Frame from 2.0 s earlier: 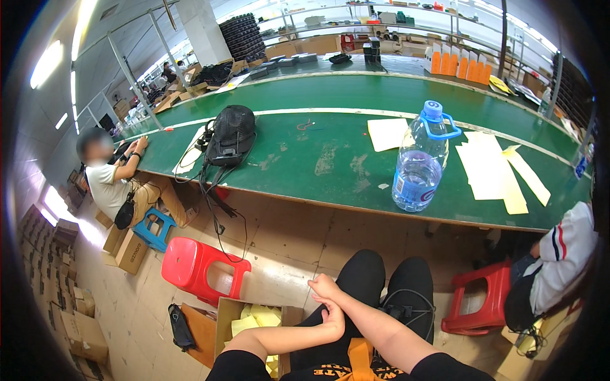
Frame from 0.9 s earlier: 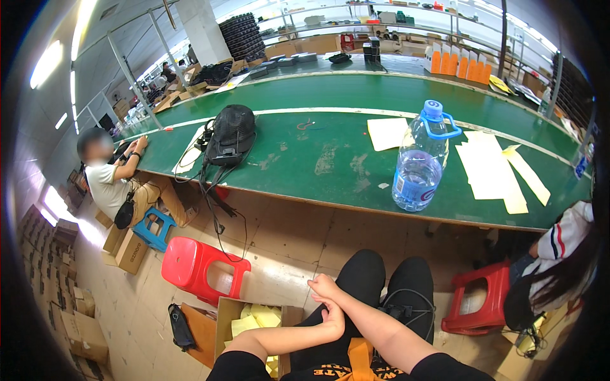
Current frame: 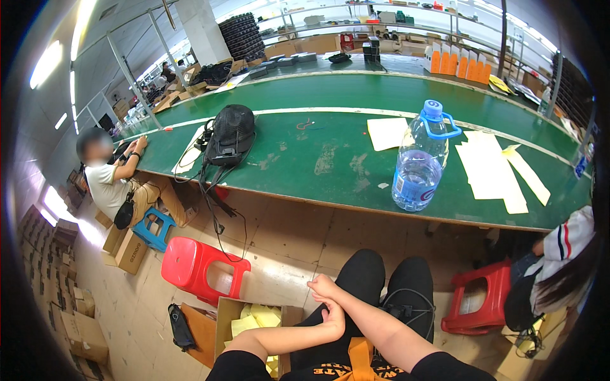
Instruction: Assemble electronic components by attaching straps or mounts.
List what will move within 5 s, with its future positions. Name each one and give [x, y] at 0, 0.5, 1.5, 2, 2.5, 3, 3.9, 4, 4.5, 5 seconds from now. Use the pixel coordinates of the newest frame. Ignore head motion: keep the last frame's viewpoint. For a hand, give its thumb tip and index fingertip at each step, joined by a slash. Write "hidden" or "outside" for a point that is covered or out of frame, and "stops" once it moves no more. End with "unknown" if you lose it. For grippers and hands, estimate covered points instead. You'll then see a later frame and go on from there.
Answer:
left hand: [324, 306]/[319, 296] [320, 307]/[324, 296] [320, 295]/[325, 286] [324, 305]/[319, 296] [322, 301]/[322, 292] [319, 311]/[320, 297] [307, 314]/[307, 302] [307, 313]/[306, 303] [313, 316]/[311, 305] [316, 317]/[312, 307]
right hand: [307, 283]/[316, 289] [309, 285]/[315, 289] [311, 287]/[317, 288] [312, 275]/[316, 281] [309, 280]/[313, 282] [309, 280]/[311, 283] [304, 281]/[306, 283] stops

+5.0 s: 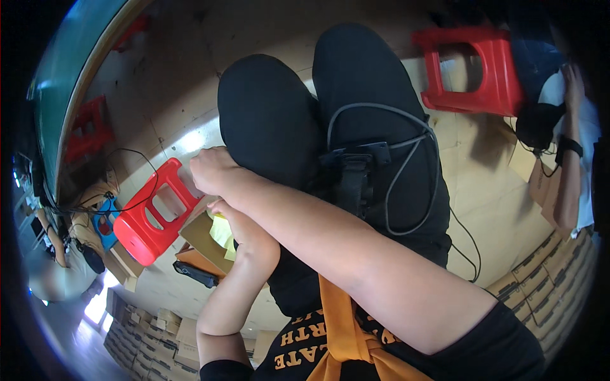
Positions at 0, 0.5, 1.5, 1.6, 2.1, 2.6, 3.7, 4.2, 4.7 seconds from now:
black wrist mount with strap and cable: [331, 173] [331, 173] [302, 201] [282, 199] [269, 172] [270, 170] [306, 130] [219, 193] [471, 97]
black wrist mount with strap and cable: [356, 175] [356, 175] [380, 160] [391, 157] [388, 163] [422, 149] [320, 185] [247, 258] [425, 239]
left hand: [251, 210]/[238, 198] [248, 199]/[230, 175] [287, 224]/[289, 208] [262, 216]/[265, 201] [235, 169]/[237, 146] [232, 180]/[238, 134] [272, 122]/[300, 96] [193, 190]/[215, 150] [275, 166]/[277, 137]
right hand: [202, 176]/[204, 175] [167, 114]/[181, 125] [419, 151]/[399, 118] [428, 146]/[403, 110] [408, 161]/[398, 118] [413, 181]/[411, 137] [365, 170]/[343, 141] [292, 236]/[258, 197] [443, 199]/[403, 119]

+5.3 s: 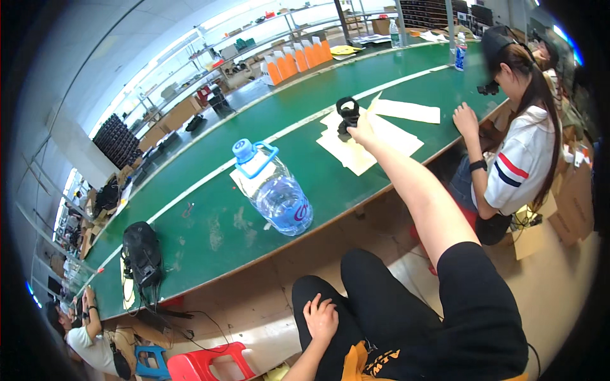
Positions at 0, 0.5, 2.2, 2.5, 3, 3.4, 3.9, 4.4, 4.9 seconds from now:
black wrist mount with strap and cable: [348, 111] [354, 123] stops
right hand: [347, 126]/[356, 116] [367, 140]/[377, 132] [275, 341]/[278, 339] [278, 336]/[284, 335] [282, 338]/[289, 336] [280, 337]/[288, 336] [282, 338]/[289, 336] [282, 342]/[286, 342] [275, 337]/[279, 337]

